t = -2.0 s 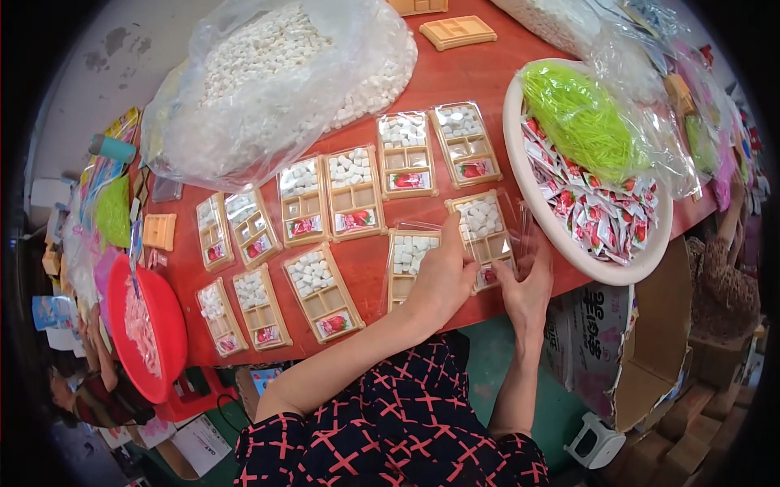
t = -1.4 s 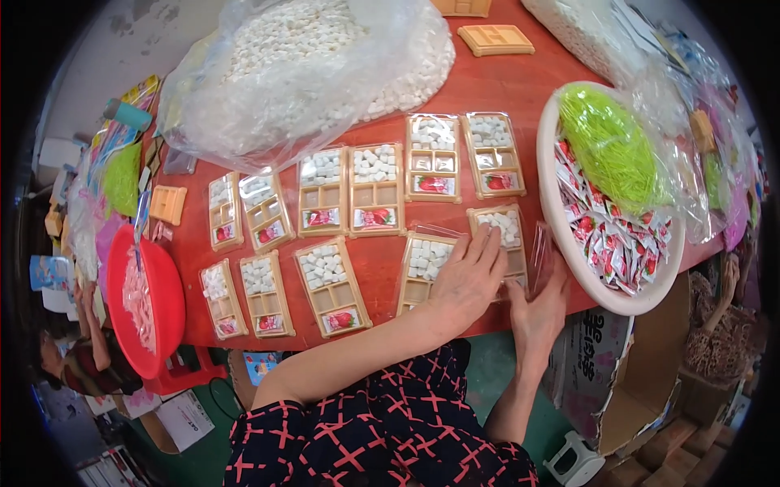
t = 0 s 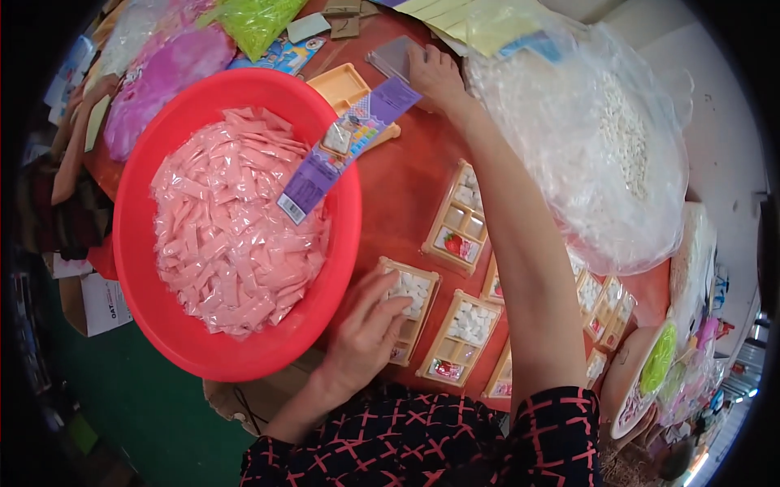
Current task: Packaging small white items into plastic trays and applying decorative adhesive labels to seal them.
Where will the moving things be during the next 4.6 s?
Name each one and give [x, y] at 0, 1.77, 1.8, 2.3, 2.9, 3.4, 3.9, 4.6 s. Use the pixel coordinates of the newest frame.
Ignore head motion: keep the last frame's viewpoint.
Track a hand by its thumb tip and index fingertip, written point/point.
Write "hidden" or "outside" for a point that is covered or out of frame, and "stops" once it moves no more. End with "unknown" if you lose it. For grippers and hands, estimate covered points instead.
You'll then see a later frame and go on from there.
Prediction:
left hand: [399, 319]/[408, 303] [446, 361]/[462, 319] [448, 358]/[464, 316] [496, 232]/[505, 190] [471, 233]/[490, 192] [561, 194]/[576, 179] [551, 243]/[579, 221] [521, 295]/[552, 255]
right hand: [401, 79]/[417, 47] [491, 309]/[507, 279] [491, 309]/[507, 278] [490, 275]/[528, 237] [500, 279]/[528, 242] [593, 241]/[601, 217] [554, 292]/[568, 261] [557, 314]/[584, 281]

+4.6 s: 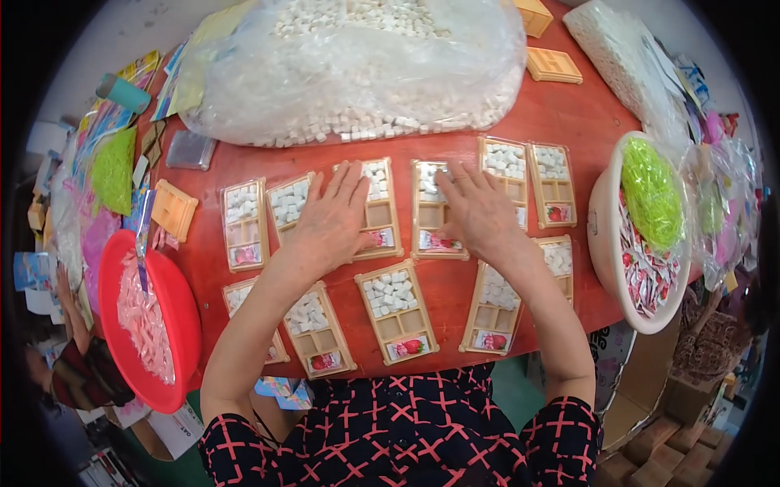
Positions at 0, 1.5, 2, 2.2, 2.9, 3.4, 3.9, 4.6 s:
tan compartment tray with white pieces: [556, 268] [556, 268] [556, 268] [556, 268] [556, 268] [558, 283] [534, 266] [556, 272]
tan compartment tray with white pieces: [374, 208] hidden hidden hidden [359, 205] stops
tan compartment tray with white pieces: [439, 209] hidden hidden hidden [420, 200] stops
tan compartment tray with white pieces: [506, 180] [473, 185] [454, 174] [451, 175] [480, 182] stops
left hand: [370, 237]/[366, 177] [460, 223]/[468, 172] [457, 216]/[455, 161] [452, 213]/[463, 155] [499, 283]/[532, 242] [519, 286]/[535, 245] [501, 251]/[520, 214] [481, 272]/[512, 240]
right hand: [447, 225]/[444, 170] [486, 185]/[513, 142] [480, 161]/[505, 125] [476, 158]/[503, 126] [560, 300]/[581, 265] [545, 282]/[566, 250] [529, 263]/[552, 234] [558, 268]/[580, 245]

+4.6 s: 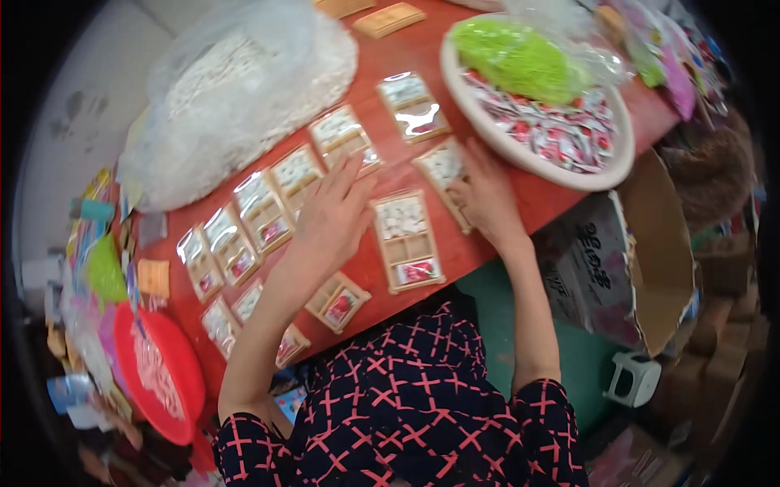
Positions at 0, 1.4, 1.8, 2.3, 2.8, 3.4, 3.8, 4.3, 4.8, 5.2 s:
purple label strip: [132, 296] [132, 296] [132, 296] [132, 296] [132, 296] [151, 295] [102, 344] [574, 296] [594, 297] [566, 280]
left hand: [365, 217]/[369, 174] [374, 297]/[337, 255] [358, 298]/[319, 260] [354, 298]/[322, 259] [308, 295]/[287, 277] [158, 334]/[164, 334] [103, 366]/[105, 358] [434, 277]/[440, 244] [422, 246]/[418, 223] [461, 204]/[463, 156]
right hand: [459, 180]/[466, 147] [431, 236]/[400, 215] [435, 230]/[403, 212] [414, 241]/[396, 214] [374, 224]/[374, 217] [139, 258]/[148, 250] [82, 251]/[79, 247] [645, 274]/[637, 261] [641, 252]/[634, 256] [628, 243]/[622, 247]

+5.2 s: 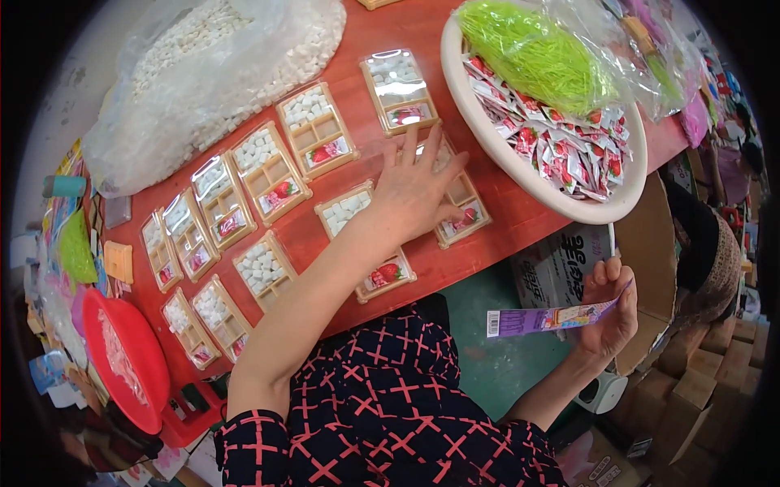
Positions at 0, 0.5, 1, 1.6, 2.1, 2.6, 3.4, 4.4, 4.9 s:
tan compartment tray with white pieces: [451, 195] [452, 225] [452, 225] [452, 225] [448, 228] [459, 253] [478, 270] [427, 291] [411, 282]
purple label strip: [555, 319] [523, 309] [503, 281] [465, 236] [457, 235] [469, 263] [477, 282] [476, 301] [454, 256]
left hand: [454, 207]/[465, 154] [433, 248]/[444, 205] [416, 287]/[415, 245] [417, 251]/[400, 215] [412, 249]/[401, 208] [423, 274]/[419, 232] [443, 286]/[443, 254] [421, 342]/[434, 283] [415, 326]/[422, 276]
right hand: [630, 295]/[621, 294] [588, 271]/[581, 270] [565, 259]/[556, 254] [493, 218]/[506, 215] [478, 220]/[507, 214] [487, 250]/[507, 254] [504, 268]/[512, 262] [475, 304]/[503, 270] [455, 282]/[477, 271]

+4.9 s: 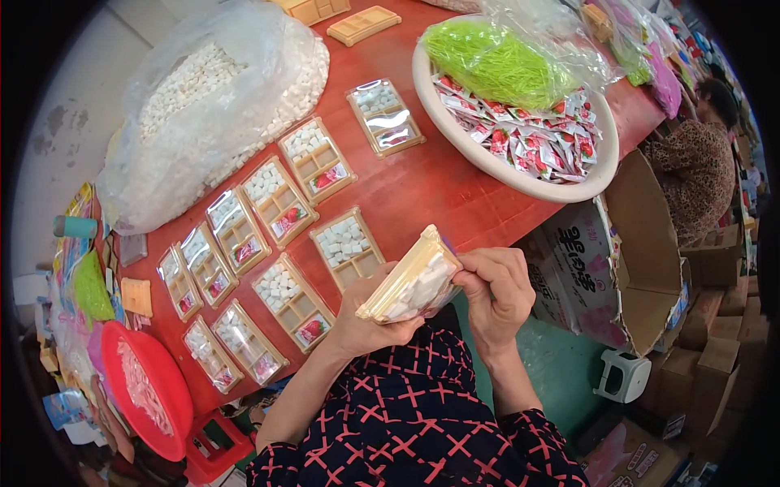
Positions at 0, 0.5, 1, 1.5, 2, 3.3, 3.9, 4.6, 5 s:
tan compartment tray with white pieces: [412, 280] [445, 323] [439, 356] [448, 315] [440, 336] [314, 251] [375, 60] [398, 49] [398, 49]
purple label strip: [446, 250] [433, 298] [401, 348] [426, 305] [400, 346] [328, 261] [346, 154] [372, 58] [372, 58]
left hand: [422, 321]/[421, 274] [411, 333]/[410, 318] [410, 331]/[405, 330] [360, 316]/[354, 299] [417, 331]/[406, 323] [324, 264]/[315, 239] [292, 307]/[291, 285] [217, 329]/[216, 315] [201, 327]/[200, 314]
right hand: [450, 272]/[469, 259] [457, 298]/[463, 292] [469, 323]/[454, 328] [460, 298]/[458, 300] [440, 310]/[439, 311] [355, 265]/[348, 233] [385, 73]/[384, 64] [329, 140]/[326, 110] [148, 243]/[128, 225]

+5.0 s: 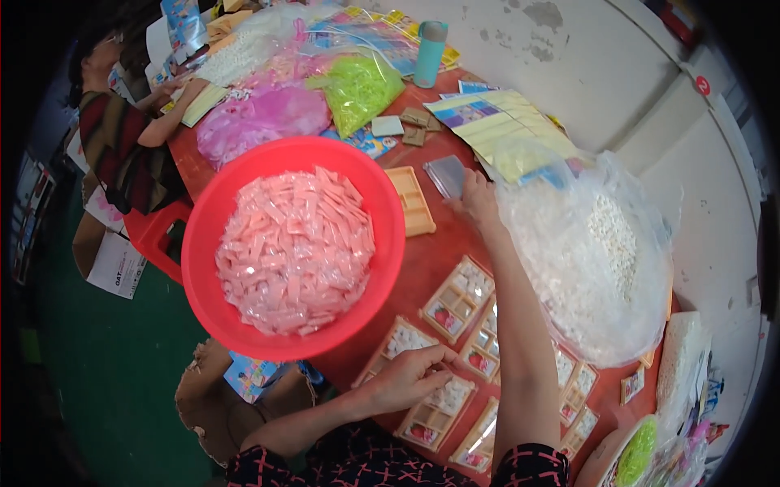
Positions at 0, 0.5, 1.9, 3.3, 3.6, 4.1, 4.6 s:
stack of clear plastic lids: [447, 178] [480, 194] [428, 183] [430, 171] stops
left hand: [452, 374]/[463, 366] [450, 285]/[454, 275] [428, 185]/[420, 175] [373, 333]/[377, 314] [372, 334]/[374, 316] [383, 336]/[387, 319] [381, 338]/[387, 319]
right hand: [448, 198]/[467, 167] [474, 219]/[482, 192] [567, 437]/[598, 428] [525, 174]/[536, 177] [498, 181]/[504, 165] [494, 162]/[497, 166] [486, 154]/[490, 151]

